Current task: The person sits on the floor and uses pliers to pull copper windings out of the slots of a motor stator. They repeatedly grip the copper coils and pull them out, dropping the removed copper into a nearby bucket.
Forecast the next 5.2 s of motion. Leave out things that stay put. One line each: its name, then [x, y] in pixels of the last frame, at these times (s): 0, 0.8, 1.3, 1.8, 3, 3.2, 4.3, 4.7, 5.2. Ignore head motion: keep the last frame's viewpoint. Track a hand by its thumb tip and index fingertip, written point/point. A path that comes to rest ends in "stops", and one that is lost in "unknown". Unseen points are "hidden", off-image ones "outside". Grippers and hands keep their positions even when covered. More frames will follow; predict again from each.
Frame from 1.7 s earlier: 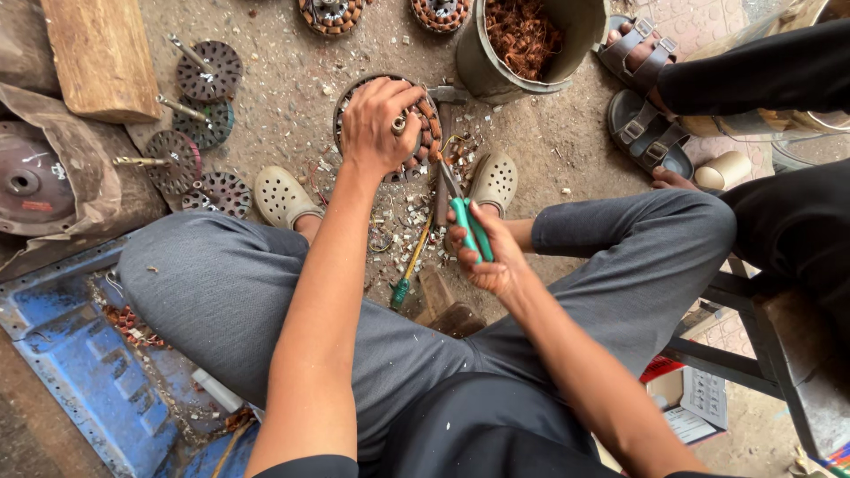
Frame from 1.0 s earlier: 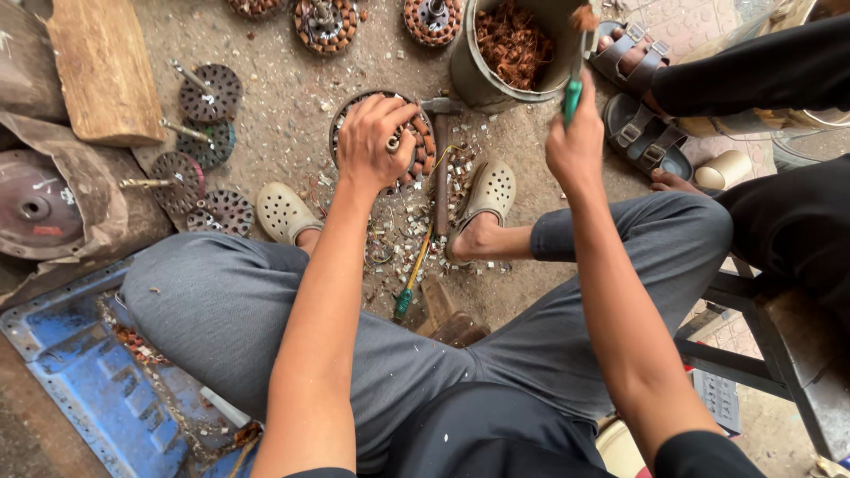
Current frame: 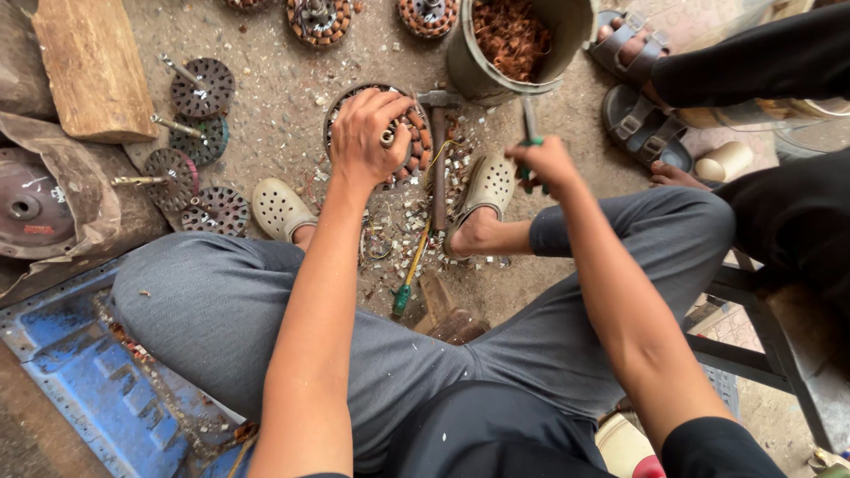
green-handled pliers: [531, 138] [452, 120] [496, 112] [516, 177] [483, 232] [478, 227] [446, 195] [441, 201] [434, 188]
copper-wound motor stator with shaft: [384, 137] [390, 108] [393, 123] [382, 134] stops
left hand: [403, 122]/[407, 99] [410, 112]/[415, 75] [407, 117]/[414, 86] [399, 120]/[403, 100] [411, 119]/[401, 78] [409, 123]/[391, 76] [403, 117]/[379, 77] stops
right hand: [509, 153]/[514, 159] [457, 132]/[454, 123] [472, 114]/[483, 108] [494, 186]/[492, 182] [479, 265]/[469, 231] [474, 258]/[467, 229] [471, 216]/[459, 198] [450, 208]/[451, 198] [442, 206]/[437, 177]

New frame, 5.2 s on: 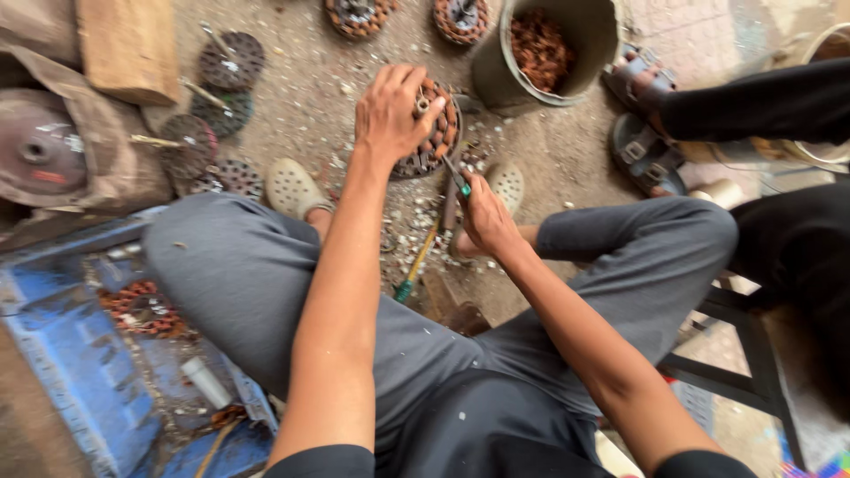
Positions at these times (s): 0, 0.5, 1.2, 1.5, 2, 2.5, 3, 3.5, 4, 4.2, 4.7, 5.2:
green-handled pliers: [461, 185] [467, 194] [482, 172] [464, 197] [475, 178] [480, 181] [477, 189] [475, 191] [477, 189] [482, 197] [554, 149] [577, 163]
clump of copper wire: [441, 151] [441, 151] [445, 150] [443, 151] [437, 154] [438, 151] [442, 154] [446, 156] [446, 156] [443, 164] [557, 101] hidden
left hand: [438, 104]/[420, 76] [438, 102]/[422, 77] [435, 103]/[420, 79] [430, 101]/[418, 80] [427, 101]/[419, 82] [431, 104]/[422, 85] [434, 103]/[427, 84] [432, 102]/[426, 82] [437, 93]/[423, 77] [437, 88]/[427, 68] [437, 88]/[429, 66] [439, 88]/[434, 65]
right hand: [467, 203]/[465, 174] [461, 200]/[453, 212] [487, 189]/[498, 169] [482, 190]/[465, 216] [478, 205]/[482, 165] [475, 203]/[487, 201] [470, 197]/[475, 213] [466, 210]/[488, 214] [484, 218]/[485, 218] [483, 211]/[492, 219] [543, 170]/[534, 163] [562, 189]/[582, 151]

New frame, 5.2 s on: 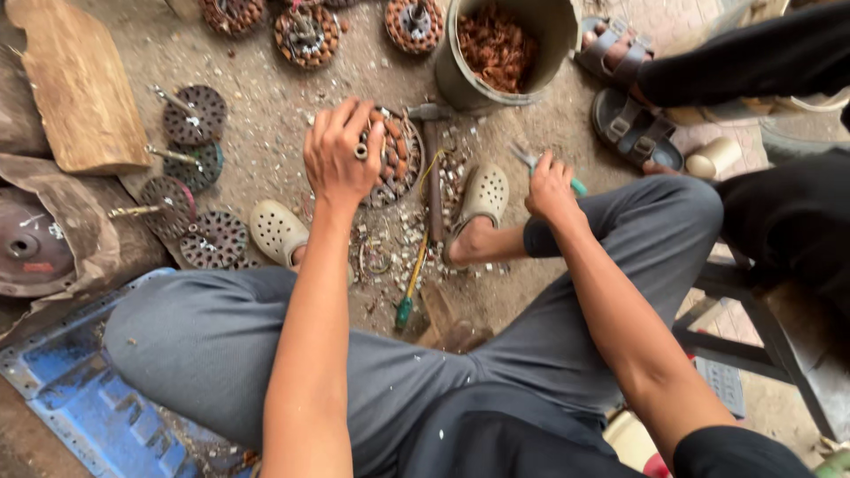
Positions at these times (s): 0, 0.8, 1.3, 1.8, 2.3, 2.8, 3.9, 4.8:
green-handled pliers: [543, 167] [465, 260] [472, 253] [462, 260] [466, 255] [432, 226] [420, 203] [438, 217]
left hand: [378, 132]/[369, 109] [387, 113]/[363, 109] [399, 142]/[376, 108] [405, 146]/[390, 102] [393, 130]/[378, 89] [397, 134]/[373, 94] [387, 131]/[359, 97] [387, 130]/[361, 99]
right hand: [533, 196]/[546, 155] [468, 282]/[453, 261] [473, 278]/[458, 256] [468, 285]/[455, 266] [470, 280]/[458, 247] [443, 248]/[428, 218] [446, 238]/[418, 196] [435, 222]/[428, 208]

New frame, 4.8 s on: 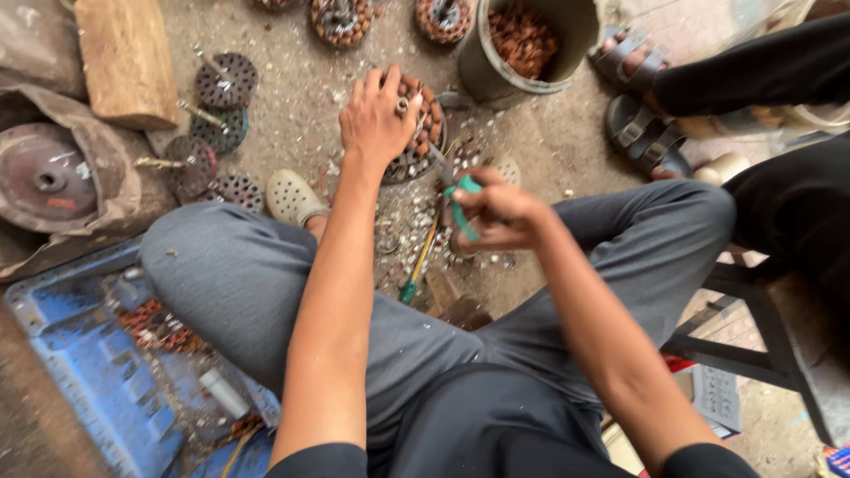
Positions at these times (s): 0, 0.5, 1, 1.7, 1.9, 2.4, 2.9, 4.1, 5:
green-handled pliers: [457, 190] [452, 181] [458, 184] [450, 190] [464, 170] [467, 172] [460, 185] [455, 208] [451, 203]
copper-wound motor stator with shaft: [401, 122] [402, 122] [401, 121] [404, 120] [405, 120] [404, 122] [402, 123] [406, 150] [410, 135]
left hand: [415, 101]/[393, 68] [416, 100]/[391, 66] [415, 86]/[392, 64] [411, 90]/[397, 66] [410, 90]/[388, 71] [407, 92]/[385, 68] [404, 94]/[385, 70] [410, 117]/[386, 96] [416, 102]/[399, 77]
right hand: [454, 193]/[448, 180] [452, 198]/[466, 197] [453, 219]/[461, 213] [443, 201]/[457, 211] [477, 184]/[481, 172] [459, 195]/[484, 187] [458, 201]/[460, 211] [460, 235]/[463, 229] [452, 226]/[454, 225]

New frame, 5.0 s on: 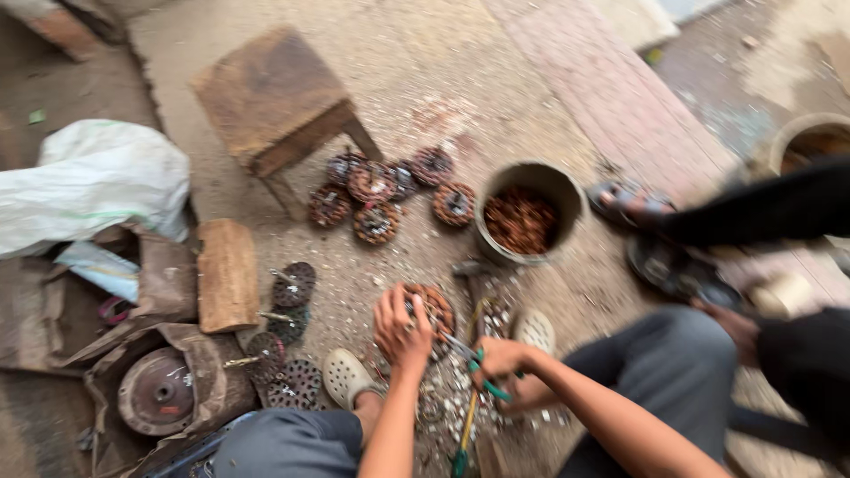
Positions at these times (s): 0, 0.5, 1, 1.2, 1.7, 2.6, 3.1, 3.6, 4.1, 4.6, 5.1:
green-handled pliers: [475, 360] [484, 339] [489, 320] [488, 321] [489, 321] [485, 310] [496, 309] [482, 355] [497, 304] [472, 360] [496, 315]
copper-wound motor stator with shaft: [416, 323] [419, 301] [418, 315] [417, 313] [413, 314] [416, 304] [418, 306] [417, 308] [417, 309] [414, 317] [421, 317]
left hand: [416, 296]/[399, 281] [420, 282]/[393, 275] [429, 295]/[390, 300] [428, 292]/[391, 286] [424, 288]/[396, 280] [419, 285]/[395, 268] [420, 286]/[399, 270] [418, 284]/[404, 263] [417, 290]/[402, 269] [416, 294]/[407, 275] [424, 296]/[415, 276]
right hand: [480, 382]/[483, 380] [497, 366]/[499, 344] [505, 318]/[509, 313] [499, 327]/[503, 318] [509, 350]/[496, 322] [483, 323]/[503, 301] [509, 331]/[513, 320] [492, 339]/[487, 353] [504, 327]/[509, 317] [485, 351]/[473, 378] [510, 334]/[509, 302]

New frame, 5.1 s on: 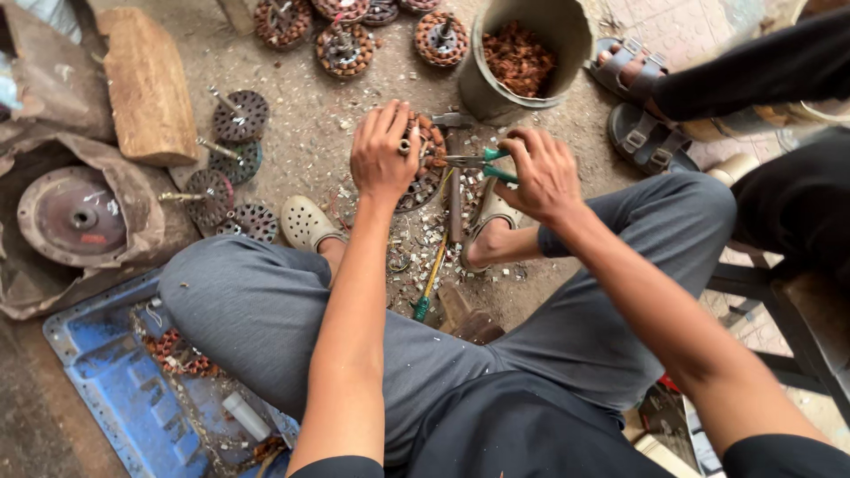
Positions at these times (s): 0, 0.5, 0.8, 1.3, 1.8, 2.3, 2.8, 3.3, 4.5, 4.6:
green-handled pliers: [486, 161] [484, 137] [490, 156] [479, 204] [484, 225] [494, 177] [494, 157] [480, 216] [557, 67] [548, 102]
copper-wound motor stator with shaft: [402, 154] [405, 147] [406, 148] [403, 148] [409, 147] [409, 145] [407, 145] [407, 140] [403, 136] [401, 133]
tangled tuft of copper wire: [437, 161] [439, 149] [442, 150] [448, 168] [451, 181] [448, 160] [443, 147] [456, 173] [557, 14] [532, 62]
left hand: [410, 129]/[402, 105] [415, 131]/[402, 101] [411, 125]/[401, 100] [404, 124]/[399, 95] [410, 129]/[413, 99] [411, 125]/[413, 95] [409, 126]/[412, 96] [411, 122]/[414, 91] [405, 116]/[402, 86] [405, 116]/[401, 85]
right hand: [496, 183]/[503, 146] [501, 146]/[490, 113] [497, 166]/[497, 147] [486, 216]/[477, 230] [490, 245]/[493, 252] [495, 192]/[511, 181] [494, 169]/[500, 158] [471, 233]/[472, 236] [555, 113]/[571, 59] [549, 128]/[560, 83]

